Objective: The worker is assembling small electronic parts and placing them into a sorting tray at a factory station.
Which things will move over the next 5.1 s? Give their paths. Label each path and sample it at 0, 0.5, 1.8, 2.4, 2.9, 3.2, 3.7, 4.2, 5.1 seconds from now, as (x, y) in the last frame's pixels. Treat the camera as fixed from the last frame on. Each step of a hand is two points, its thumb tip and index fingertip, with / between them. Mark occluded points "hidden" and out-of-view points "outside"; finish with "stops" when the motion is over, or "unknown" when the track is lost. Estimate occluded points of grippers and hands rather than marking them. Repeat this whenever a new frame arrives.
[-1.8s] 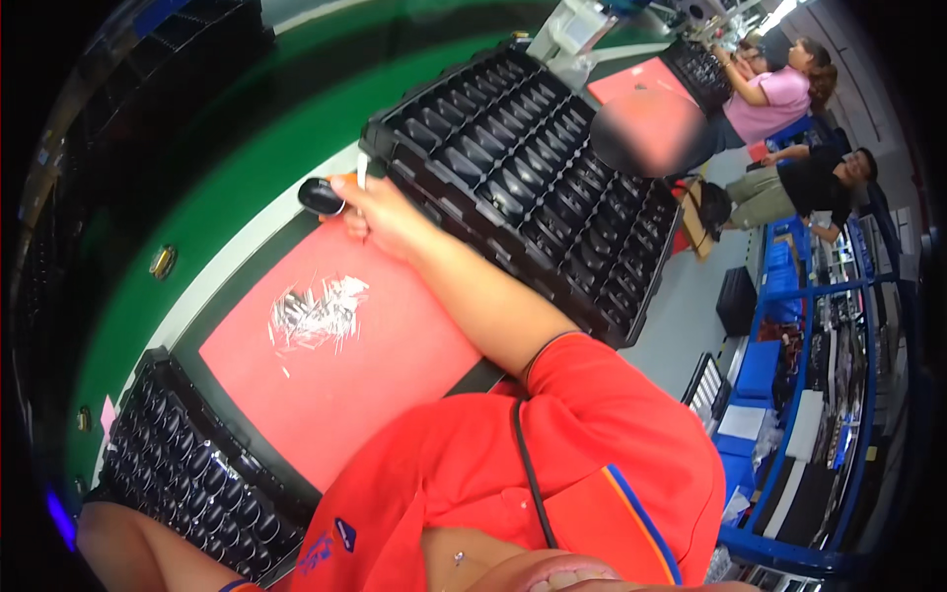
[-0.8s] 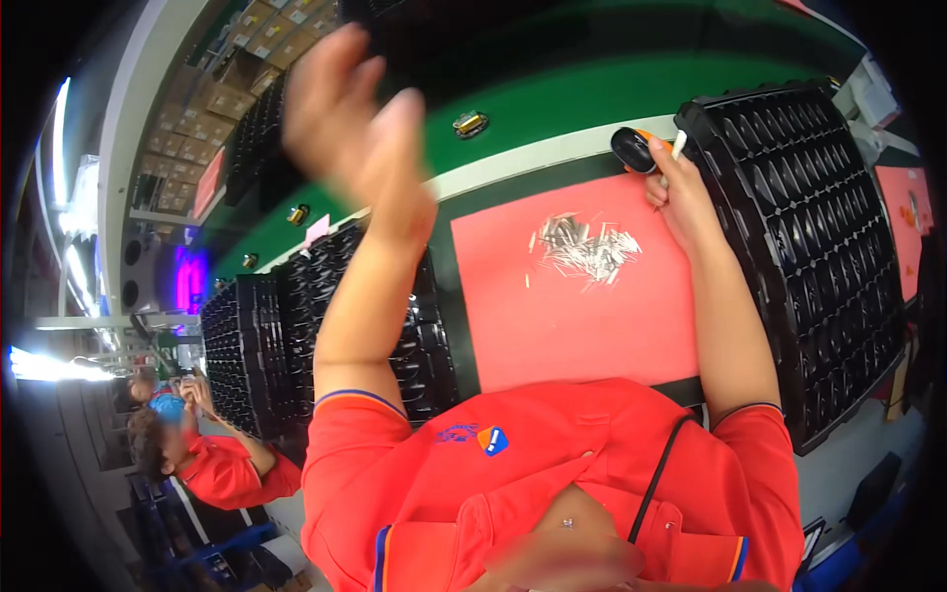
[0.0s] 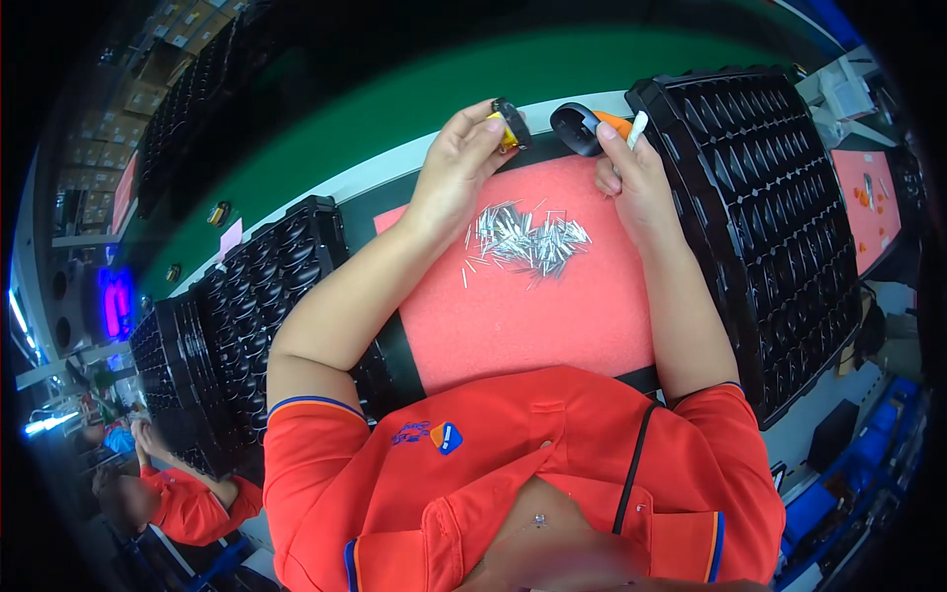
white pen-shaped push tool: (636, 130) (618, 132) (613, 166) (643, 208) (705, 343) (854, 266) (834, 250) (612, 267) (646, 166)
dark oval case lid: (576, 127) (561, 145) (339, 426) hidden hidden hidden hidden hidden hidden
black module with yellow battery: (507, 127) (490, 130) (310, 411) (331, 409) (356, 299) (527, 176) (514, 176) (532, 173) (540, 155)
dark oval case lid: hidden hidden hidden hidden hidden hidden (825, 222) (581, 202) (582, 137)
left hand: (493, 115)/(505, 104) (521, 135)/(514, 108) (322, 439)/(308, 394) (346, 428)/(325, 399) (352, 291)/(378, 239) (515, 153)/(550, 142) (505, 155)/(536, 147) (561, 195)/(558, 142) (529, 151)/(527, 120)
right hand: (601, 125)/(589, 132) (589, 128)/(581, 143) (579, 156)/(552, 139) (611, 198)/(576, 174) (672, 341)/(652, 308) (844, 253)/(835, 244) (827, 245)/(835, 239) (606, 235)/(603, 214) (595, 161)/(606, 132)

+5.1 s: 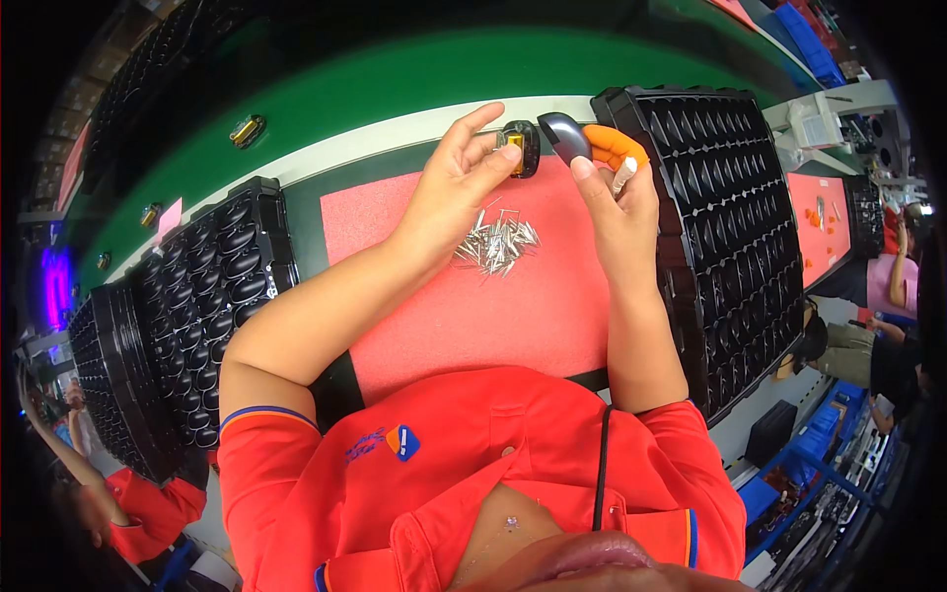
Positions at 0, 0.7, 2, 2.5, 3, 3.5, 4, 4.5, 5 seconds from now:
white pen-shaped push tool: (623, 175) (604, 178) (486, 195) (646, 178) (607, 203) (607, 224) (586, 241) (658, 209) (655, 219)
black module with yellow battery: (518, 149) (534, 151) (454, 90) (510, 136) (540, 163) (538, 160) (527, 169) (566, 219) (560, 214)
dark oval case lid: (564, 138) (558, 137) (473, 87) (535, 141) (551, 181) (551, 176) (537, 184) (570, 238) (564, 232)
left hand: (510, 144)/(509, 113) (520, 150)/(520, 133) (446, 76)/(456, 77) (526, 141)/(530, 118) (556, 201)/(556, 142) (555, 199)/(555, 142) (552, 205)/(554, 147) (566, 255)/(568, 207) (568, 251)/(559, 212)
right hand: (575, 163)/(588, 136) (555, 168)/(580, 140) (506, 194)/(507, 182) (599, 165)/(596, 144) (569, 187)/(571, 169) (570, 192)/(578, 165) (561, 201)/(570, 174) (685, 166)/(651, 111) (639, 192)/(630, 122)

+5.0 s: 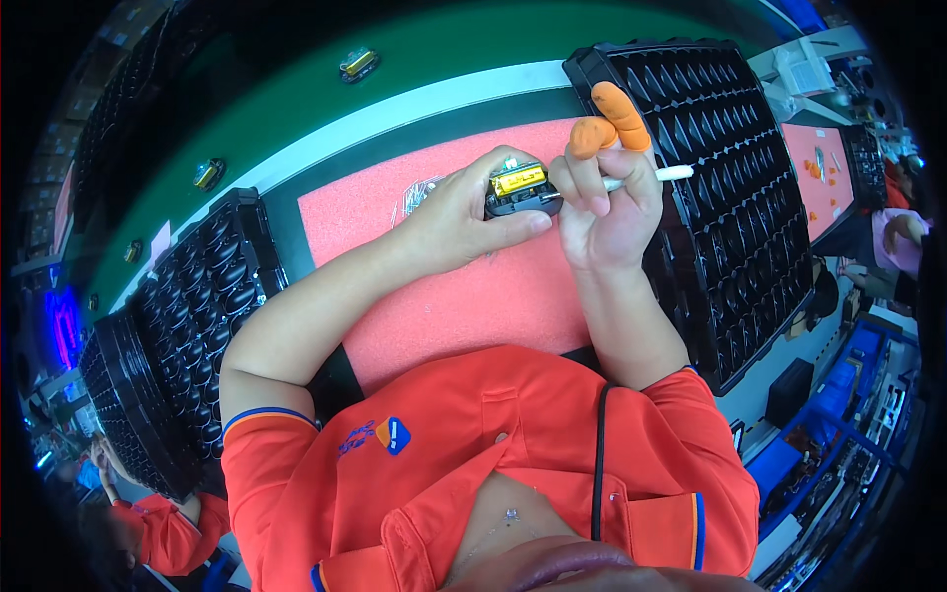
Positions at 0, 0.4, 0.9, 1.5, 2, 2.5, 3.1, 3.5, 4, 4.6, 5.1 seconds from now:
white pen-shaped push tool: (636, 181) (708, 239) (706, 220) (710, 225) (570, 237) (625, 189) (626, 179) (598, 181) (596, 164) (491, 187) (634, 185)
black module with yellow battery: (519, 186) (549, 125) (542, 34) stops
dark oval case lid: (525, 206) (540, 139) (547, 40) (547, 40) (547, 40) (547, 40) (547, 40) (547, 40) hidden hidden hidden
black module with yellow battery: (358, 64) (358, 64) (382, 61) (422, 59) (463, 141) (451, 132) (487, 136) (492, 139) (487, 138) (439, 105) (482, 153)
dark oval case lid: hidden hidden hidden (695, 188) (526, 177) (530, 156) (535, 116) (526, 117) (514, 130) (465, 100) (506, 164)
left hand: (548, 224)/(537, 184) (530, 157)/(504, 101) (462, 25)/(439, 2) (434, 37)/(435, 34) (508, 171)/(493, 101) (483, 143)/(485, 100) (479, 129)/(483, 110) (486, 133)/(495, 114) (484, 133)/(486, 110) (434, 88)/(456, 89) (514, 178)/(516, 123)
right hand: (616, 154)/(596, 80) (707, 191)/(678, 146) (688, 210)/(704, 199) (684, 205)/(711, 188) (523, 213)/(552, 149) (556, 161)/(547, 140) (550, 142)/(561, 107) (537, 147)/(556, 107) (532, 154)/(537, 128) (504, 193)/(512, 177) (554, 153)/(556, 128)

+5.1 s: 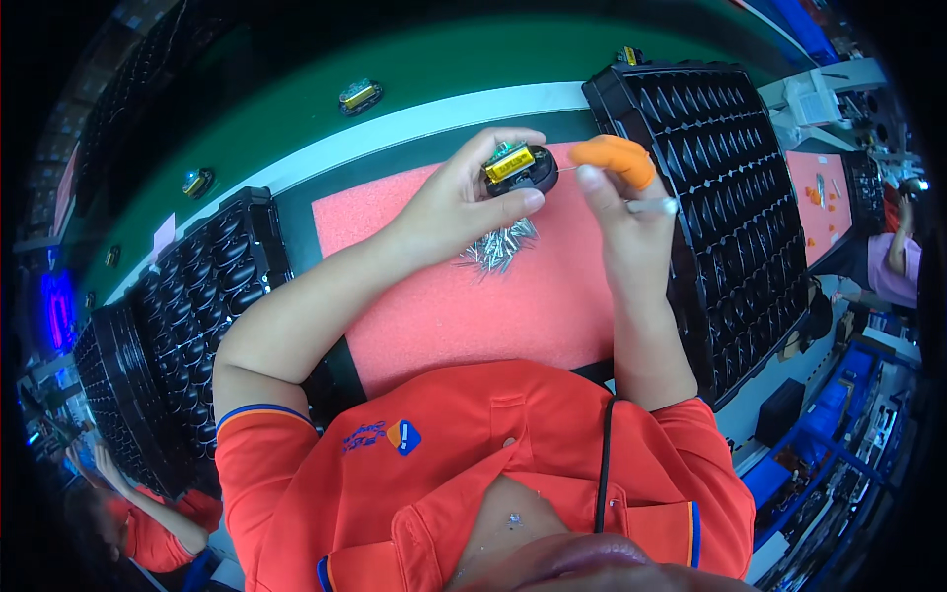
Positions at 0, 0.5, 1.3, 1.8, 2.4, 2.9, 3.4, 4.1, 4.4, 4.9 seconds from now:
white pen-shaped push tool: (651, 206) (594, 227) (596, 264) (667, 222) (634, 222) (768, 317) (780, 241) (611, 268) (604, 240) (634, 211)
black module with yellow battery: (513, 167) (511, 169) (500, 172) (523, 213) (517, 223) (429, 57) (432, 31) stops
dark oval case lid: (533, 179) (524, 185) (515, 188) (532, 232) (522, 244) (415, 70) (420, 61) (432, 40) stops
black module with yellow battery: (360, 96) (360, 96) (360, 96) (360, 96) (360, 96) (360, 96) (410, 122) (489, 172) (476, 166) (485, 155)
dark oval case lid: hidden hidden hidden hidden hidden hidden hidden (577, 207) (532, 197) (560, 156)
left hand: (542, 193)/(543, 141) (543, 203)/(542, 141) (533, 209)/(536, 142) (544, 242)/(539, 196) (539, 263)/(535, 209) (431, 74)/(405, 47) (486, 49)/(474, 17) (519, 160)/(525, 151) (516, 198)/(512, 116) (478, 138)/(501, 116)
right hand: (578, 171)/(581, 148) (557, 183)/(562, 168) (543, 203)/(554, 172) (689, 177)/(647, 115) (618, 185)/(598, 118) (753, 263)/(737, 236) (763, 235)/(770, 237) (574, 239)/(612, 188) (544, 221)/(563, 173) (568, 177)/(583, 145)

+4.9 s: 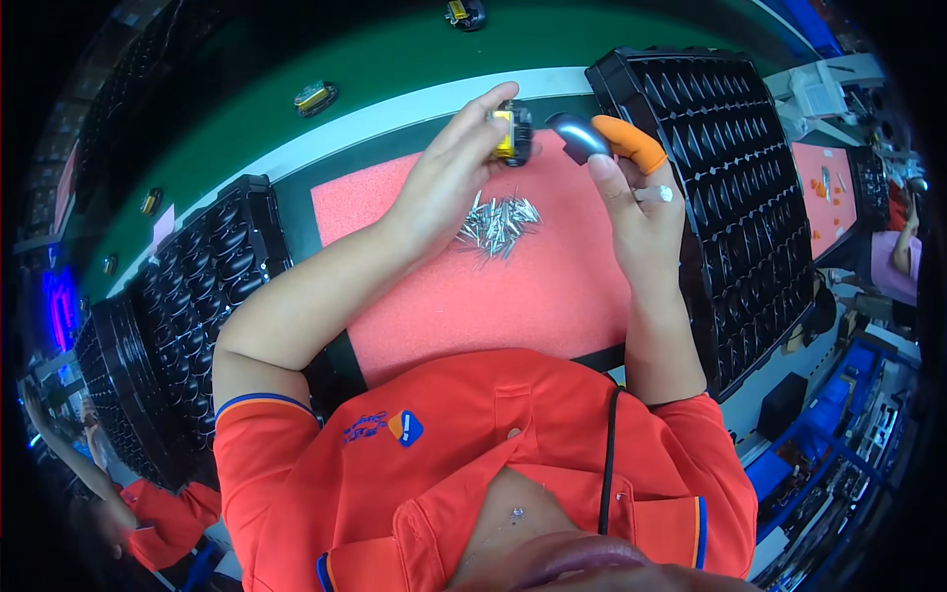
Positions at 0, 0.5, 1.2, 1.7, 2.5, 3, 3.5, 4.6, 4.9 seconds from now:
white pen-shaped push tool: (653, 194) (632, 190) (634, 167) (535, 191) (656, 176) (634, 213) (630, 249) (608, 276) (618, 256)
black module with yellow battery: (511, 135) (539, 137) (536, 132) (488, 97) (528, 148) (545, 158) (542, 152) (529, 172) (531, 164)
dark oval case lid: (580, 139) (567, 125) (557, 131) (509, 97) (546, 161) (552, 175) (553, 169) (538, 190) (542, 181)
left hand: (501, 119)/(521, 100) (532, 136)/(532, 116) (527, 124)/(526, 102) (480, 82)/(492, 83) (556, 175)/(554, 128) (569, 200)/(565, 138) (565, 199)/(567, 131) (556, 213)/(563, 148) (560, 206)/(558, 137)
right hand: (589, 159)/(601, 129) (577, 151)/(594, 119) (572, 150)/(573, 129) (521, 202)/(539, 184) (598, 158)/(592, 147) (574, 183)/(579, 165) (576, 191)/(584, 161) (563, 210)/(573, 180) (572, 196)/(580, 166)

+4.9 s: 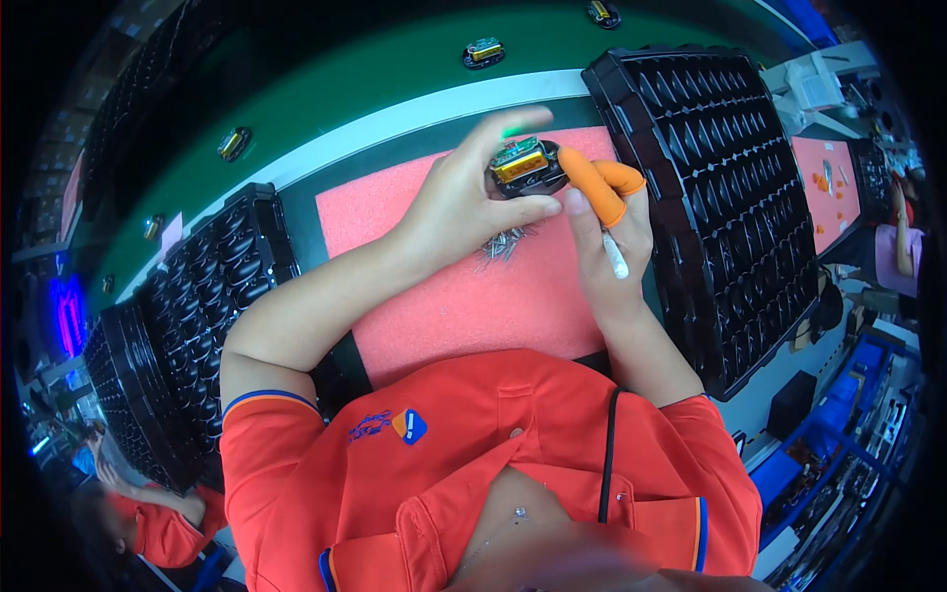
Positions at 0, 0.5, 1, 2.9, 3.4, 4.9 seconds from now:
white pen-shaped push tool: (614, 255) (601, 276) (686, 214) (784, 245) (601, 223) (615, 175)
black module with yellow battery: (524, 166) (522, 179) (567, 209) (502, 21) stops
dark oval case lid: (536, 182) (530, 197) (571, 229) (514, 26) stops
black module with yellow battery: (482, 53) (482, 53) (482, 53) (576, 44) (493, 138) (517, 126)
dark oval case lid: hidden hidden hidden (766, 216) (546, 171) (549, 127)
left hand: (555, 206)/(552, 138) (547, 217)/(554, 153) (559, 251)/(568, 194) (553, 47)/(555, 25) (534, 174)/(527, 111) (512, 134)/(518, 112)
right hand: (567, 197)/(574, 167) (557, 213)/(562, 185) (708, 172)/(663, 107) (759, 232)/(785, 217) (552, 208)/(574, 147) (552, 157)/(575, 126)

